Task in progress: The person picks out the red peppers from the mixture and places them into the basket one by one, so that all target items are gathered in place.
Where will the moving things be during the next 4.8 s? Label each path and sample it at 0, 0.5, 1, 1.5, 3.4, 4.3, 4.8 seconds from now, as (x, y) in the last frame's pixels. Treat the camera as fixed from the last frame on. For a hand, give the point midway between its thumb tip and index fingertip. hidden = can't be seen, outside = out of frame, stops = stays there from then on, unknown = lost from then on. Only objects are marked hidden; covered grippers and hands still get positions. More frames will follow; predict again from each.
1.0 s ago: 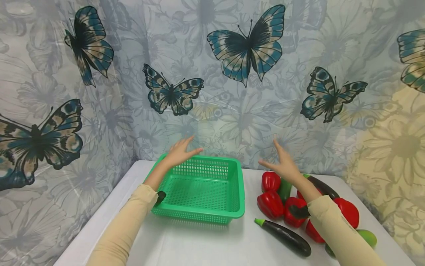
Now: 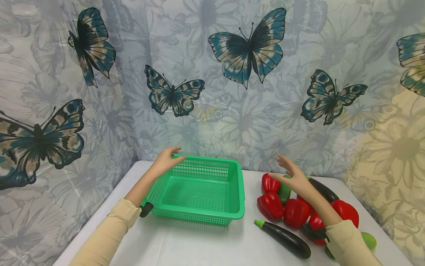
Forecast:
left hand: (188, 152) (177, 158) (168, 163) (163, 167) (153, 177) stops
right hand: (281, 164) (292, 171) (302, 175) (319, 181) (357, 203) (354, 210) unknown

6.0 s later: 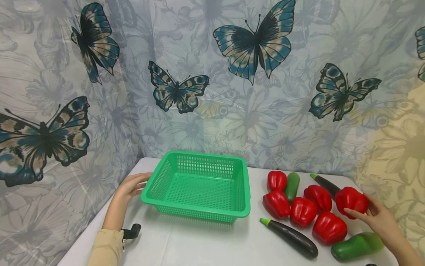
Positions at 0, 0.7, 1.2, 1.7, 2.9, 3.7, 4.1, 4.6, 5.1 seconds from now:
red bell pepper: (351, 202) (340, 192) (326, 186) (315, 181) (288, 171) (269, 162) (261, 160) (250, 157) (242, 158)
right hand: (365, 200) (354, 189) (339, 184) (327, 179) (300, 168) (281, 161) (271, 158) (260, 156) (251, 155)

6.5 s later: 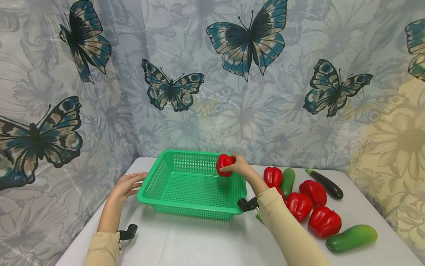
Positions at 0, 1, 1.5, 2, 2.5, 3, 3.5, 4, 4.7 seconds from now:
red bell pepper: (226, 165) (223, 171) (222, 173) (222, 175) (222, 176) (221, 177) stops
right hand: (232, 163) (228, 171) (228, 173) (228, 173) (228, 175) stops

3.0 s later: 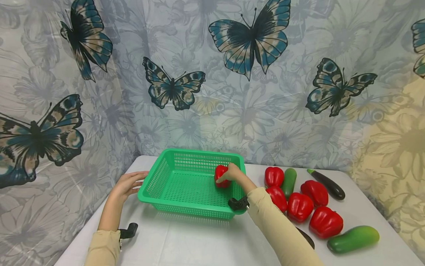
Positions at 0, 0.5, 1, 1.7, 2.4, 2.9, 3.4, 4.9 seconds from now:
right hand: (229, 174) (230, 178) (229, 177) (228, 176) (228, 172) (230, 170) (228, 163) (257, 160)

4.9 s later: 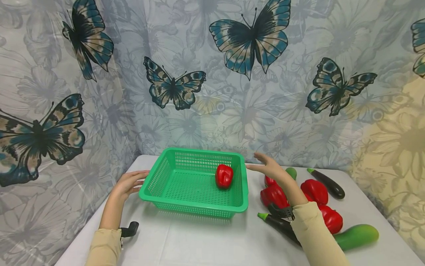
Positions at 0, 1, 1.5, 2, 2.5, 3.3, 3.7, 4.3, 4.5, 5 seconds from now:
right hand: (257, 159) (291, 170) (308, 178) (323, 188) (332, 198) (330, 211) (329, 213) (330, 215) (330, 215) (332, 208)

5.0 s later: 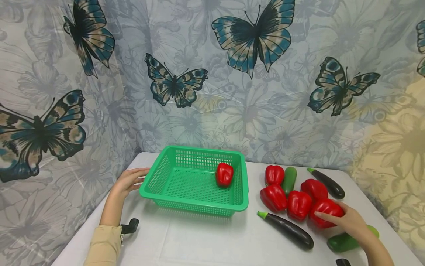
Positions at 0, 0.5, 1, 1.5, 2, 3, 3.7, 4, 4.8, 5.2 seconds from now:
red bell pepper: (327, 213) (328, 207) (319, 198) (305, 189) (291, 180) (264, 169) (249, 167) (244, 166) (232, 170) (228, 174)
right hand: (332, 208) (333, 201) (326, 192) (313, 183) (296, 175) (271, 164) (254, 162) (248, 162) (236, 164) (230, 171)

